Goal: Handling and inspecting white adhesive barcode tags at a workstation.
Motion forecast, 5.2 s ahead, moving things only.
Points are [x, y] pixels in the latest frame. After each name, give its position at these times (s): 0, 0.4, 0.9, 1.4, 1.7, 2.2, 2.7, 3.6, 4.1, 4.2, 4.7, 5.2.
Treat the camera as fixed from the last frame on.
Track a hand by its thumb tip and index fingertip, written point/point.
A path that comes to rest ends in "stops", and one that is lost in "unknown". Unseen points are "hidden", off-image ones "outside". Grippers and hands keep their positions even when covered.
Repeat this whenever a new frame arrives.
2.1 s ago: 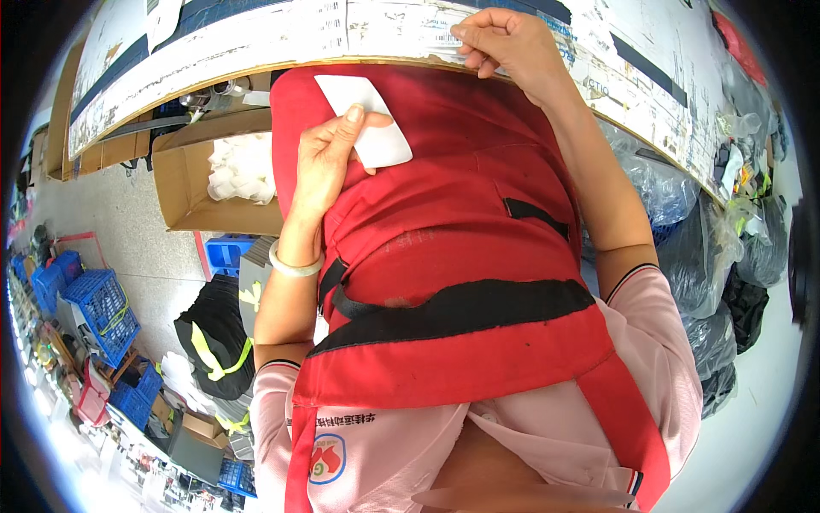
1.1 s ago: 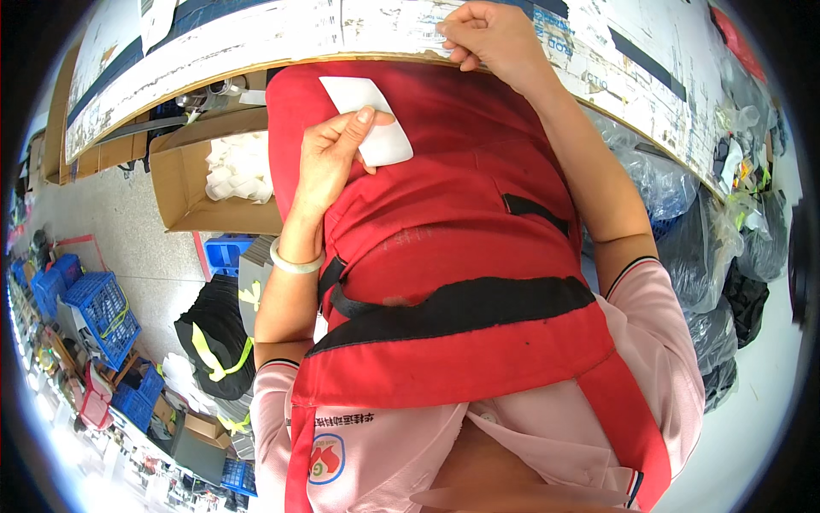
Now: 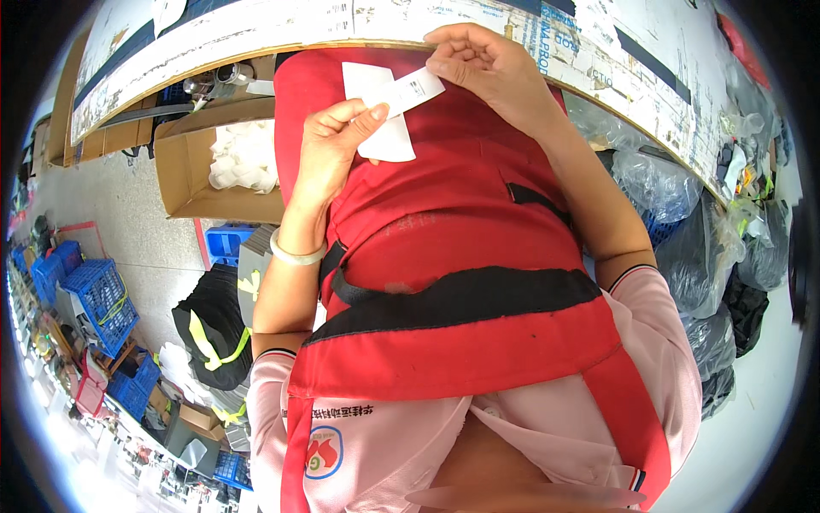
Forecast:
blank white backing strip: [379, 118] [364, 115] [230, 156] hidden hidden hidden hidden hidden hidden hidden hidden hidden
white strip of barcode labels: hidden hidden hidden hidden hidden [319, 138] [348, 140] [358, 134] [375, 125] [378, 124] [392, 120] [391, 119]
small white barcode label: [410, 91] [516, 37] [591, 15] hidden hidden hidden hidden hidden hidden hidden hidden hidden
small white barcode label: hidden hidden hidden hidden hidden hidden hidden hidden [384, 72] [388, 71] [436, 25] [430, 24]
left hand: [381, 110]/[390, 116] [359, 124]/[368, 113] [241, 163]/[247, 155] [260, 163]/[255, 155] [268, 147]/[267, 137] [318, 101]/[332, 96] [360, 90]/[371, 90] [367, 86]/[381, 75] [392, 76]/[389, 71] [392, 74]/[393, 73] [362, 77]/[373, 70] [363, 76]/[375, 71]
right hand: [438, 62]/[429, 43] [532, 39]/[526, 34] [601, 28]/[611, 19] [334, 43]/[325, 9] [336, 28]/[337, 19] [365, 90]/[364, 86] [380, 67]/[372, 75] [393, 85]/[383, 96] [413, 67]/[403, 75] [417, 65]/[409, 72] [463, 21]/[462, 30] [452, 19]/[453, 25]

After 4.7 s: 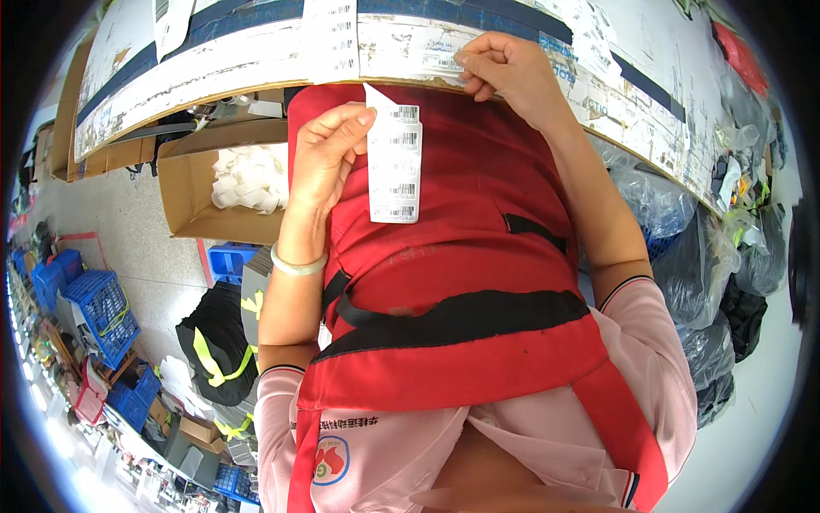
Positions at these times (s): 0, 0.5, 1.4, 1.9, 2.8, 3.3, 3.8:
small white barcode label: [437, 60] [431, 59] [429, 63] [587, 47] hidden hidden hidden
small white barcode label: hidden hidden hidden hidden [402, 118] [415, 91] [434, 61]
left hand: [365, 116]/[376, 109] [366, 116]/[378, 110] [366, 118]/[378, 114] [359, 116]/[371, 112] [370, 117]/[384, 113] [354, 99]/[371, 102] [366, 101]/[380, 108]
right hand: [463, 57]/[462, 65] [452, 54]/[453, 60] [451, 54]/[452, 60] [602, 51]/[601, 55] [421, 117]/[418, 118] [444, 110]/[444, 100] [459, 55]/[455, 59]

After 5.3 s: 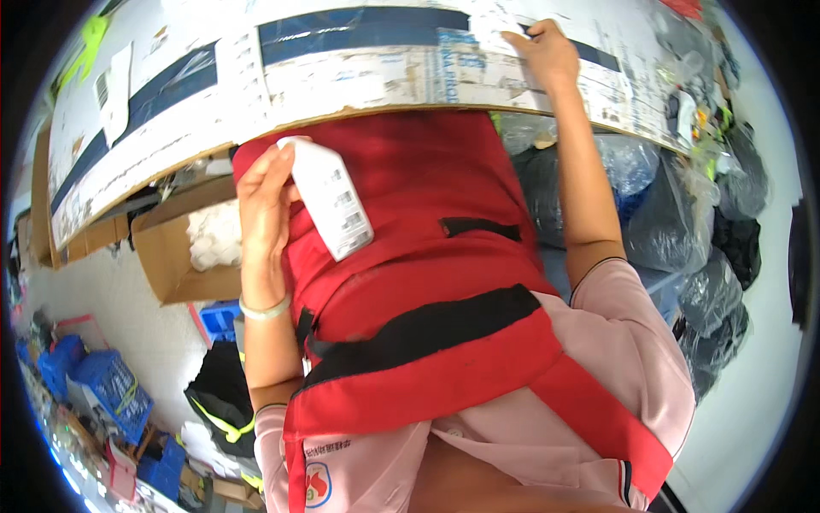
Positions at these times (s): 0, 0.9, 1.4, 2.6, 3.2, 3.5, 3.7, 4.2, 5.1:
white strip of barcode labels: [327, 199] [323, 187] [338, 202] [343, 186] [344, 188] [344, 188] [346, 189] [336, 190] [333, 188]
small white barcode label: hidden hidden [319, 174] [344, 85] [342, 87] [342, 87] [342, 87] [340, 92] [348, 134]
left hand: [287, 149]/[303, 145] [309, 169]/[287, 118] [331, 179]/[333, 166] [305, 147]/[327, 151] [307, 149]/[329, 153] [308, 149]/[329, 153] [307, 150]/[330, 153] [302, 150]/[318, 145] [314, 146]/[325, 138]
right hand: [510, 36]/[534, 37] [337, 184]/[353, 187] [345, 160]/[346, 158] [364, 76]/[370, 82] [362, 76]/[369, 81] unknown

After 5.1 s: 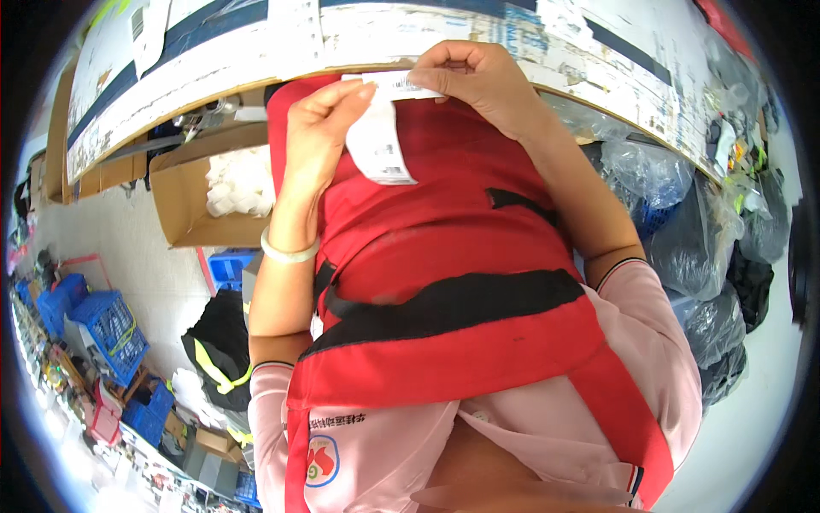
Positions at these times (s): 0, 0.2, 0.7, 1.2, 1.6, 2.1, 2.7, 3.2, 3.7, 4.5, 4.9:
white strip of barcode labels: [375, 139] [376, 133] [395, 141] [392, 143] [383, 134] [373, 137] [374, 148] [370, 140] [373, 143] stops
small white barcode label: [400, 86] [526, 13] [419, 102] [483, 55] hidden hidden hidden hidden hidden hidden hidden
small white barcode label: hidden hidden hidden hidden hidden [362, 114] [409, 44] [398, 44] stops
left hand: [362, 93]/[374, 87] [344, 98]/[362, 85] [398, 105]/[404, 95] [385, 104]/[396, 101] [373, 112]/[372, 84] [370, 126]/[375, 116] [334, 100]/[372, 119] [340, 99]/[371, 111] [347, 101]/[377, 113] stops
right hand: [424, 73]/[416, 70] [541, 20]/[537, 20] [445, 88]/[439, 80] [499, 45]/[494, 46] [486, 63]/[482, 61] [390, 114]/[391, 119] [428, 36]/[428, 41] [417, 34]/[418, 39] stops

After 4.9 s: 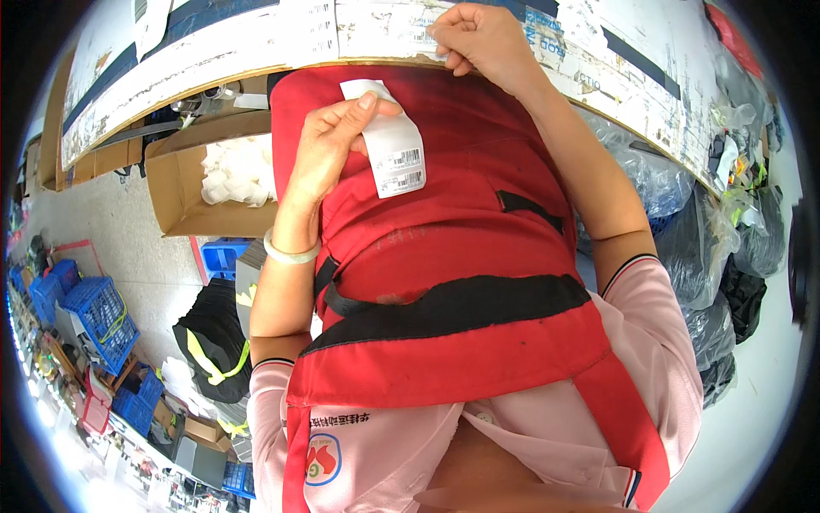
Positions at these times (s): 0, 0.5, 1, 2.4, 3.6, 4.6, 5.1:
white strip of barcode labels: [391, 140] [385, 135] [384, 132] [377, 108] [377, 119] [377, 123] [376, 126]
small white barcode label: [411, 36] [397, 93] [407, 93] hidden hidden hidden hidden
small white barcode label: hidden hidden hidden [386, 114] [413, 37] [413, 49] [401, 82]
left hand: [368, 96]/[395, 112] [370, 102]/[382, 100] [375, 103]/[382, 93] [391, 128]/[395, 117] [361, 95]/[385, 109] [367, 101]/[386, 108] [370, 104]/[378, 101]
right hand: [436, 30]/[439, 36] [421, 76]/[420, 84] [436, 68]/[422, 60] [418, 98]/[412, 99] [435, 27]/[436, 33] [437, 38]/[434, 42] [449, 49]/[439, 37]

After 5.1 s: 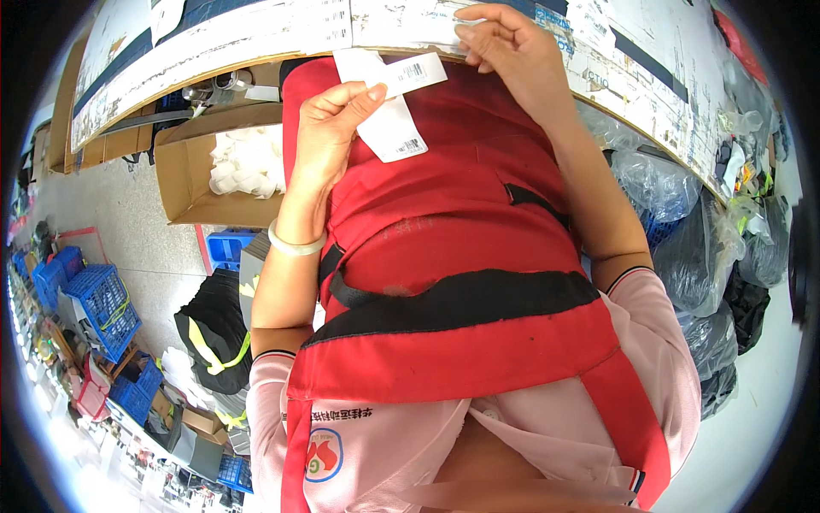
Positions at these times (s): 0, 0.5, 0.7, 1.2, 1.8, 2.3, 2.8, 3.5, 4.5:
white strip of barcode labels: [384, 115] [394, 118] [410, 122] [395, 107] [392, 103] [389, 113] [388, 112] [392, 117] [365, 122]
small white barcode label: [410, 73] [513, 26] [593, 25] hidden hidden hidden hidden hidden hidden
small white barcode label: hidden hidden hidden [408, 118] [399, 117] [436, 28] [429, 27] [427, 29] [538, 4]
left hand: [379, 93]/[388, 91] [385, 108]/[397, 104] [406, 121]/[410, 99] [398, 115]/[410, 104] [406, 124]/[410, 125] [366, 92]/[398, 109] [371, 95]/[398, 110] [375, 97]/[401, 110] [358, 122]/[367, 108]
right hand: [458, 42]/[448, 30] [538, 32]/[533, 27] [611, 27]/[616, 29] [431, 113]/[428, 116] [425, 104]/[422, 100] [458, 23]/[460, 29] [454, 22]/[455, 29] [450, 20]/[454, 29] [564, 12]/[558, 10]

